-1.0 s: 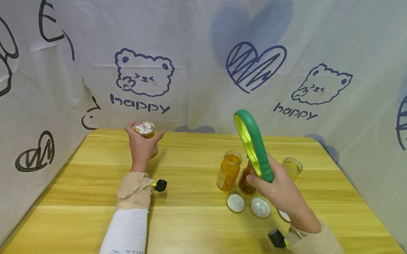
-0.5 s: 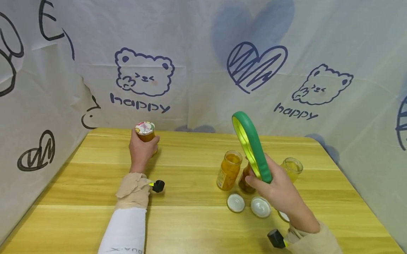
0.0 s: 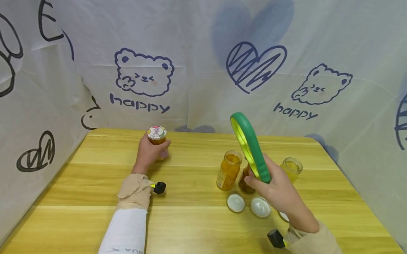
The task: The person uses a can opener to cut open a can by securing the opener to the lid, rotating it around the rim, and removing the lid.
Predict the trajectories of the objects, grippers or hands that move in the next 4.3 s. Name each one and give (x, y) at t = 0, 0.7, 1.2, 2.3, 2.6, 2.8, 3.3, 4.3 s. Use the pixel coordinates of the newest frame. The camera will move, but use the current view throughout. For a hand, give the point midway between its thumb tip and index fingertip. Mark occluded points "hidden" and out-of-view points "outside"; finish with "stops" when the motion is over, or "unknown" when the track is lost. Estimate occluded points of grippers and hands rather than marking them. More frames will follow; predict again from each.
glass jar of orange fruit with pink label: (160, 146) (189, 161) (195, 166) (197, 178) stops
white jar lid with colorful print: (157, 132) (188, 146) (195, 151) (200, 159) (199, 160) stops
green and yellow jar opener: (252, 152) (249, 154) (245, 155) (203, 161) stops
left hand: (165, 136) (197, 154) (204, 162) (205, 170) stops
right hand: (243, 171) (240, 171) (238, 171) (212, 169) (209, 168) stops

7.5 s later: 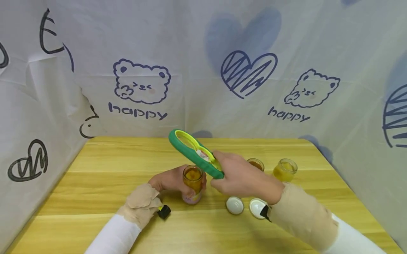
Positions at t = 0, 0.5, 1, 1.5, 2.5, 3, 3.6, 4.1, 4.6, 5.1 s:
glass jar of orange fruit with pink label: (193, 186) (195, 182) (201, 175) (205, 171) (208, 175) stops
white jar lid with colorful print: (203, 155) (218, 154) (229, 151) (235, 150) (235, 151) (225, 157) (221, 160) (220, 162) (222, 164) (217, 163)
green and yellow jar opener: (205, 159) (225, 159) (233, 157) (238, 156) (238, 158) (231, 164) (228, 166) (227, 167) (229, 167) (243, 154)
left hand: (199, 186) (202, 180) (208, 175) (211, 169) (204, 143) (220, 155) (222, 156) (221, 157) (221, 159) (220, 161)
right hand: (210, 169) (218, 180) (222, 171) (226, 168) (226, 171) (222, 179) (219, 183) (219, 186) (223, 187) (237, 173)

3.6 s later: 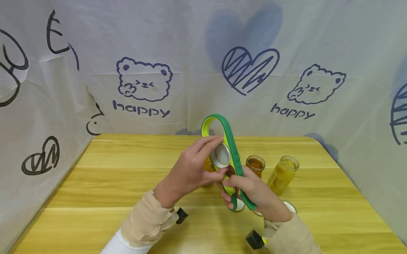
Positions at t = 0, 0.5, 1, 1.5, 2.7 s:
white jar lid with colorful print: (221, 155) (220, 157) (221, 159) (216, 158) (207, 198)
green and yellow jar opener: (227, 161) (226, 162) (228, 162) (243, 149) (326, 190)
left hand: (222, 152) (220, 152) (220, 154) (220, 156) (210, 195)
right hand: (218, 178) (219, 180) (222, 182) (236, 168) (319, 194)

